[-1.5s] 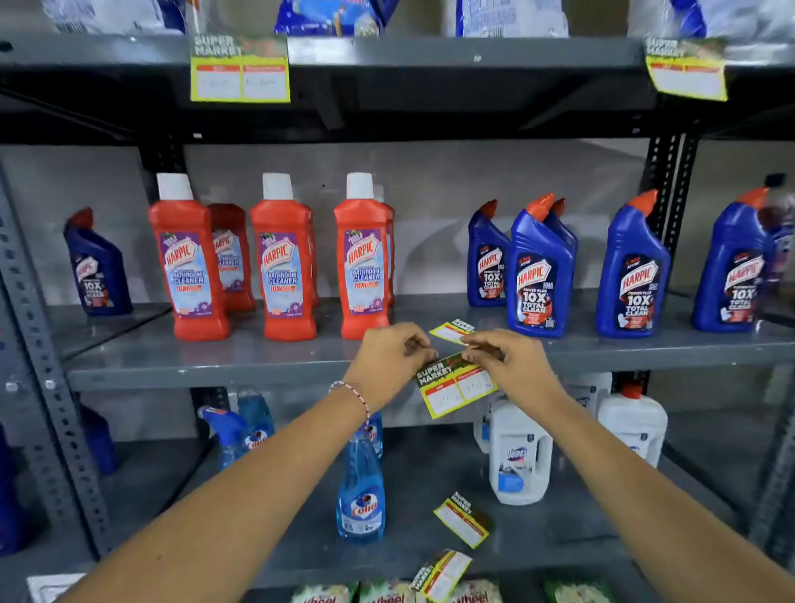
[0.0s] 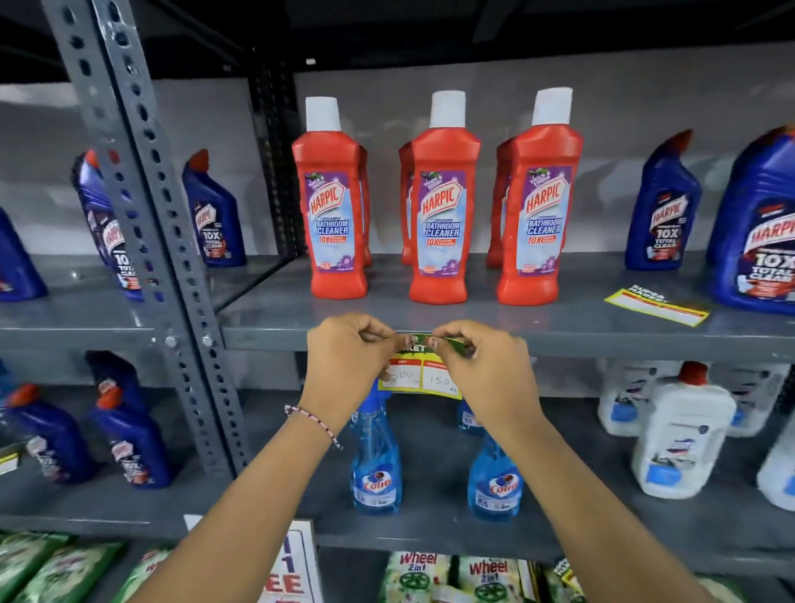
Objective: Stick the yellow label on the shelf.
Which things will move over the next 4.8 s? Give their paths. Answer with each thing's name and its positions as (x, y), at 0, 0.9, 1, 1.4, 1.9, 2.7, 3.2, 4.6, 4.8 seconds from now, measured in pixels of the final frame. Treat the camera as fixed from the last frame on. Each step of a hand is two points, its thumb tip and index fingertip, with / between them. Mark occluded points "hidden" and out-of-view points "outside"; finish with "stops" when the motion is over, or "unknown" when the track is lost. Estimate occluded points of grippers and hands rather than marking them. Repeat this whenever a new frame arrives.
yellow supermarket price label: (656, 306) (656, 306) (656, 306) (659, 299) outside outside outside outside outside
yellow supermarket price label: (599, 512) (599, 512) (599, 512) (599, 512) (599, 512) (599, 512) (599, 512) (676, 555) (740, 588)
left hand: (408, 337)/(394, 344) (497, 301)/(522, 298) (562, 295)/(579, 288) (644, 265)/(638, 287) (766, 324)/(750, 313) outside outside (682, 524)/(673, 521) (733, 555)/(733, 562)
right hand: (441, 340)/(437, 333) (569, 319)/(558, 309) (629, 311)/(617, 299) (691, 323)/(689, 332) outside outside outside (707, 538)/(703, 529) (769, 570)/(762, 561)

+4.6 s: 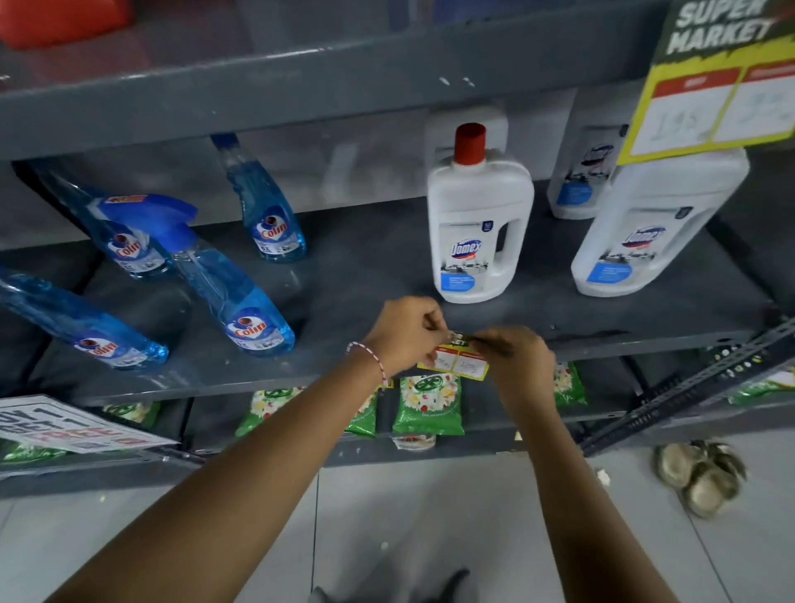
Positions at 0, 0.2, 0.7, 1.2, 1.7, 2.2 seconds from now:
yellow supermarket price label: (457, 358) (515, 375) (535, 373) (555, 372) stops
yellow supermarket price label: (363, 382) (363, 382) (363, 382) (363, 382) (362, 384) (280, 412)
left hand: (445, 337)/(438, 335) (497, 357)/(492, 364) (522, 359)/(514, 365) (471, 364)/(480, 362) (333, 382)/(342, 377) (243, 419)/(241, 413)
right hand: (475, 345)/(474, 337) (531, 364)/(529, 356) (562, 359)/(560, 353) (522, 369)/(511, 356) (378, 375)/(370, 367) (294, 405)/(296, 401)

